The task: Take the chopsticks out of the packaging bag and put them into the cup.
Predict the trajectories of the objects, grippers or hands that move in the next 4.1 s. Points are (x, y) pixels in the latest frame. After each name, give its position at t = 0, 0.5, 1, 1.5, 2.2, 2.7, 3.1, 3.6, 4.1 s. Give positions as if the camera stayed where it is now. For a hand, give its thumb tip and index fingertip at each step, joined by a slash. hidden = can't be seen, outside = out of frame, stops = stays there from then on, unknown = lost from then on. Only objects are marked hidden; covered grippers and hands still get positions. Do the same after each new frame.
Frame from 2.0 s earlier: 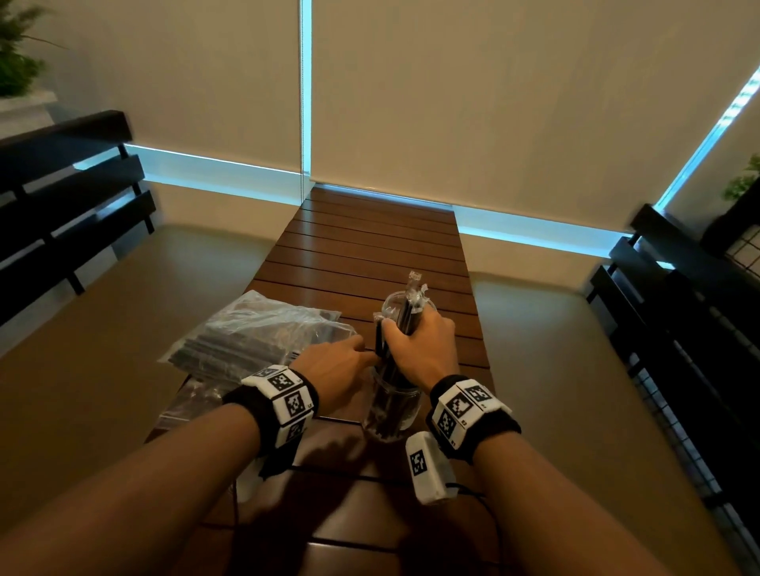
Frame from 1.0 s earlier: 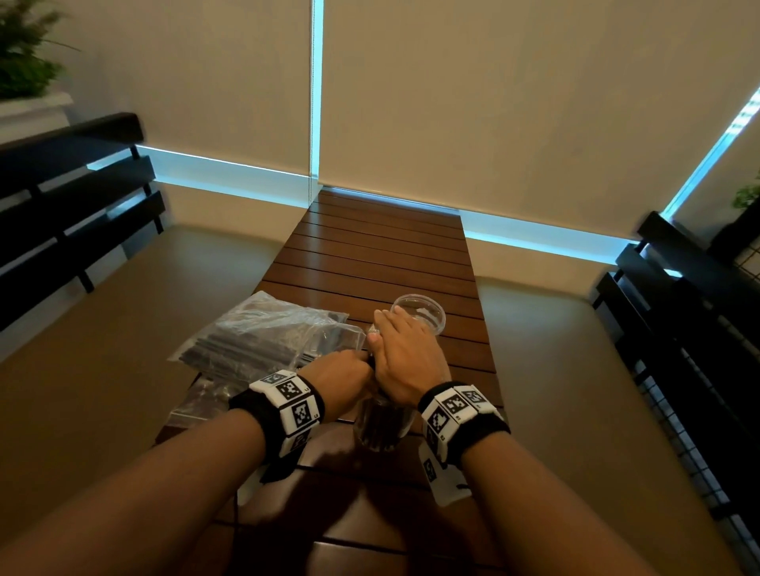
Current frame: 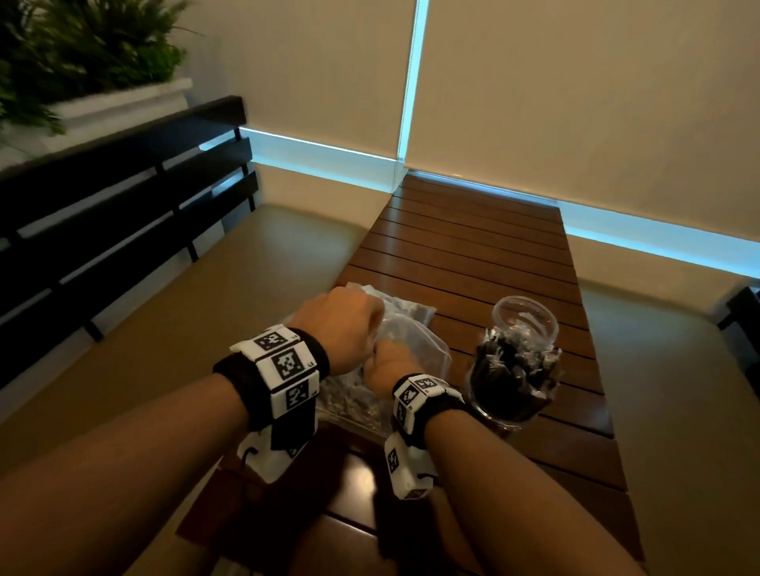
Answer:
bundle of wrapped black chopsticks: hidden hidden hidden hidden (425, 334) (479, 227) (489, 237) (533, 263) (571, 337)
clear plastic chopstick bag: (380, 342) (370, 342) (367, 342) (372, 325) (394, 352) (341, 346) stops
clear cup holding black chopsticks: (506, 392) (506, 392) (506, 392) (506, 392) (506, 392) (506, 392) (506, 392) (506, 392) (504, 442)
left hand: (373, 323)/(372, 331) (366, 325)/(361, 332) (366, 323)/(361, 331) (380, 324)/(378, 334) (369, 320)/(366, 325) (541, 321)/(547, 307) (543, 264)/(494, 308) (533, 297)/(528, 299) (475, 405)/(495, 378)
right hand: (366, 360)/(376, 357) (344, 370)/(353, 374) (370, 360)/(365, 358) (383, 343)/(382, 341) (477, 338)/(484, 341) (519, 316)/(527, 301) (489, 318)/(490, 297) (525, 227)/(553, 208) (599, 271)/(602, 306)

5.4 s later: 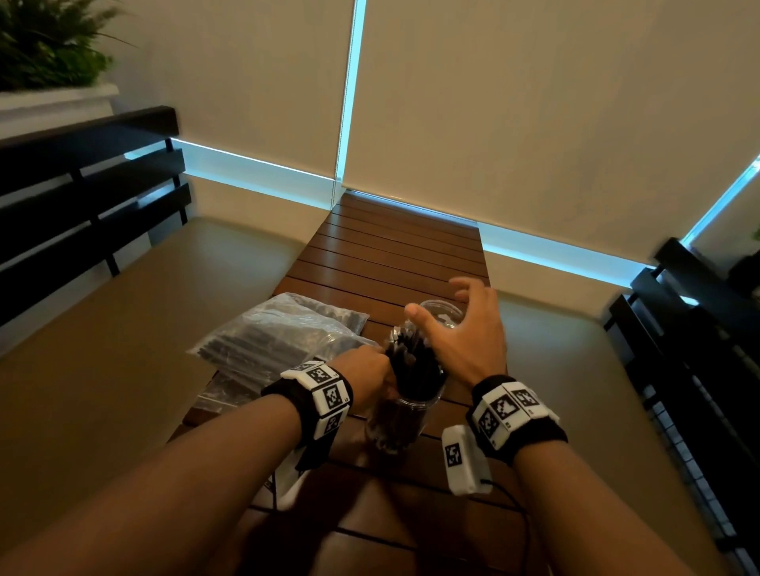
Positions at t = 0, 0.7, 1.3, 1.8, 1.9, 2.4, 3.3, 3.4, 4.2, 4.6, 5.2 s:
bundle of wrapped black chopsticks: hidden hidden hidden hidden hidden hidden (417, 286) (403, 274) (399, 268) (411, 288) (393, 286)
clear plastic chopstick bag: (273, 342) (273, 342) (305, 352) (286, 352) (280, 357) (269, 361) (310, 360) (274, 355) stops
left hand: (396, 392)/(391, 393) (393, 392)/(381, 394) (311, 333)/(311, 323) (295, 326)/(297, 326) (292, 330)/(296, 330) (286, 330)/(286, 331) (352, 353)/(342, 342) (382, 351)/(375, 324) (408, 285)/(386, 295) (429, 293)/(420, 303) (441, 285)/(409, 296)
right hand: (409, 306)/(446, 283) (405, 356)/(400, 331) (344, 350)/(346, 359) (287, 375)/(305, 363) (285, 379)/(298, 372) (298, 382)/(299, 376) (463, 314)/(467, 315) (441, 315)/(446, 314) (514, 166)/(475, 171) (422, 220)/(425, 264) (378, 393)/(429, 329)

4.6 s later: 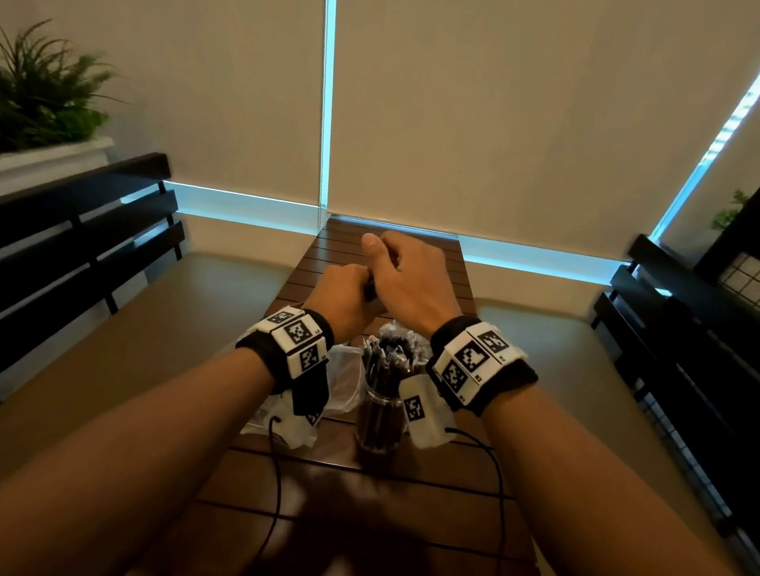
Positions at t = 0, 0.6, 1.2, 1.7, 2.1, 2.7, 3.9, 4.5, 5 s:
bundle of wrapped black chopsticks: (369, 290) (358, 291) (373, 289) (371, 288) (384, 307) (397, 326) hidden hidden hidden
clear plastic chopstick bag: (335, 378) (335, 378) (335, 378) (335, 378) (335, 378) (335, 378) (335, 378) (261, 361) (246, 352)
clear cup holding black chopsticks: (382, 413) (386, 411) (392, 413) (393, 399) (392, 400) (383, 415) (373, 420) (389, 398) (389, 398)
left hand: (389, 294)/(379, 302) (400, 287)/(373, 299) (410, 286)/(387, 298) (408, 286)/(384, 301) (420, 310)/(397, 323) (423, 329)/(404, 301) (415, 347)/(408, 316) (283, 364)/(296, 355) (278, 369)/(302, 359)
right hand: (370, 231)/(376, 267) (356, 390)/(401, 331) (375, 378)/(406, 328) (360, 378)/(404, 327) (365, 378)/(401, 331) (365, 378)/(394, 341) (360, 384)/(402, 324) (318, 403)/(320, 401) (276, 399)/(279, 390)

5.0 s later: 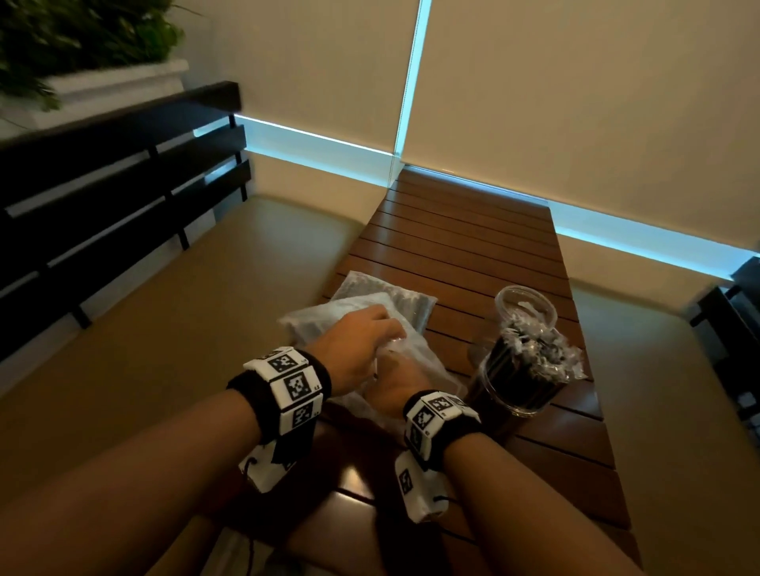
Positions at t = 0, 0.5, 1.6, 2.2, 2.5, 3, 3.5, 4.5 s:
bundle of wrapped black chopsticks: hidden hidden (524, 265) (483, 252) (508, 267) (491, 309) hidden hidden
clear plastic chopstick bag: (362, 333) (353, 326) (402, 324) (402, 324) (402, 324) (402, 324) (402, 324) (387, 319)
clear cup holding black chopsticks: (511, 390) (511, 390) (511, 390) (505, 433) (509, 413) (497, 402) (481, 411) (495, 416)
left hand: (378, 347)/(405, 338) (368, 340)/(399, 334) (520, 330)/(463, 288) (532, 173)/(504, 216) (561, 213)/(532, 252) (535, 293)/(515, 320) (551, 320)/(564, 278) (429, 327)/(407, 296)
right hand: (365, 374)/(365, 363) (390, 405)/(393, 403) (567, 319)/(582, 320) (471, 358)/(504, 324) (493, 392)/(588, 325) (479, 374)/(528, 343) (474, 375)/(525, 344) (502, 333)/(543, 301)

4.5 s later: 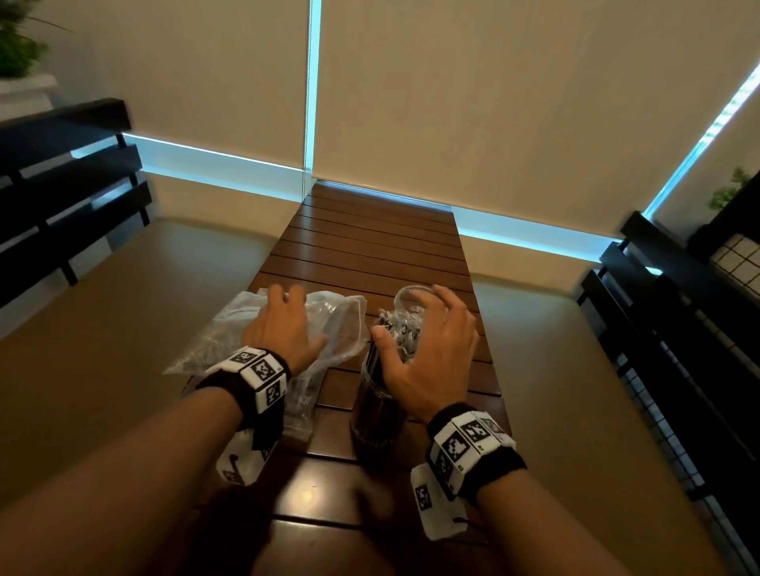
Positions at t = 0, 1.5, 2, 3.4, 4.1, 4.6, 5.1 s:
small bundle of wrapped black chopsticks: hidden (280, 296) (408, 226) hidden hidden hidden hidden
clear plastic chopstick bag: (267, 330) (256, 327) (297, 321) (287, 313) (297, 312) (346, 303) (354, 280)
clear cup holding black chopsticks: (379, 406) hidden (376, 414) (385, 415) (383, 407) (414, 397) (445, 368)
left hand: (325, 333)/(301, 306) (239, 296)/(240, 301) (313, 309)/(303, 311) (423, 319)/(441, 292) (343, 318)/(317, 272) (336, 288)/(340, 287) (263, 359)/(243, 335)
right hand: (376, 329)/(411, 295) (301, 308)/(309, 321) (425, 256)/(428, 281) (378, 359)/(401, 318) (369, 358)/(375, 323) (411, 351)/(423, 324) (329, 347)/(336, 313)

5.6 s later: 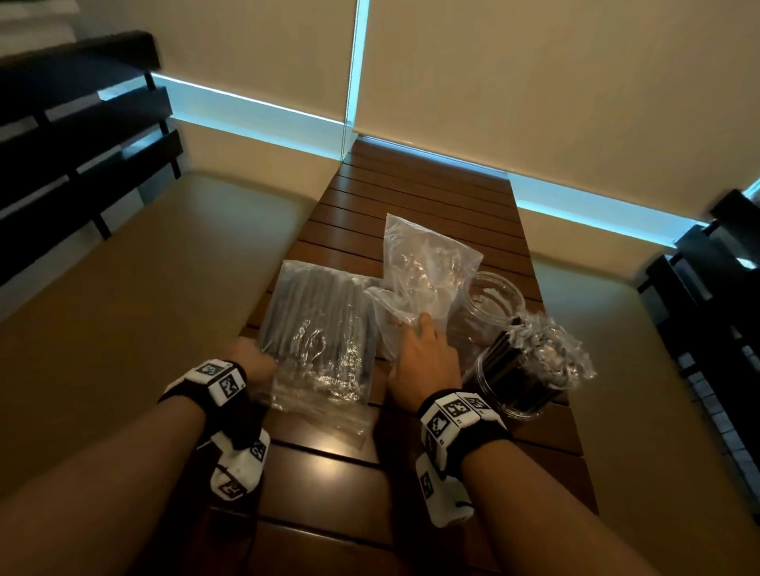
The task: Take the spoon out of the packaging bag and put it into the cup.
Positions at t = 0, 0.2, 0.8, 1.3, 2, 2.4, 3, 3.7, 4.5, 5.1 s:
clear plastic chopstick bag: (422, 283) (414, 283) (288, 288) stops
clear plastic bag of spoons: (321, 338) (282, 334) hidden hidden hidden hidden hidden hidden hidden hidden
empty clear plastic cup: (482, 311) (482, 311) (482, 311) (485, 318) (476, 330) (485, 347) stops
left hand: (270, 361)/(262, 368) (252, 292)/(251, 292) (318, 293)/(324, 284) (319, 330)/(341, 316) (345, 318)/(350, 286) (378, 302)/(367, 298) (381, 309)/(374, 320) (370, 316)/(380, 335) (362, 311)/(360, 328) (352, 324)/(356, 350)
right hand: (395, 361)/(405, 323) (395, 367)/(404, 335) (387, 406)/(385, 384) (449, 361)/(466, 320) (470, 339)/(473, 338) (374, 344)/(383, 336) (383, 315)/(387, 330) (383, 332)/(390, 328) (385, 333)/(385, 319) (373, 341)/(367, 345)

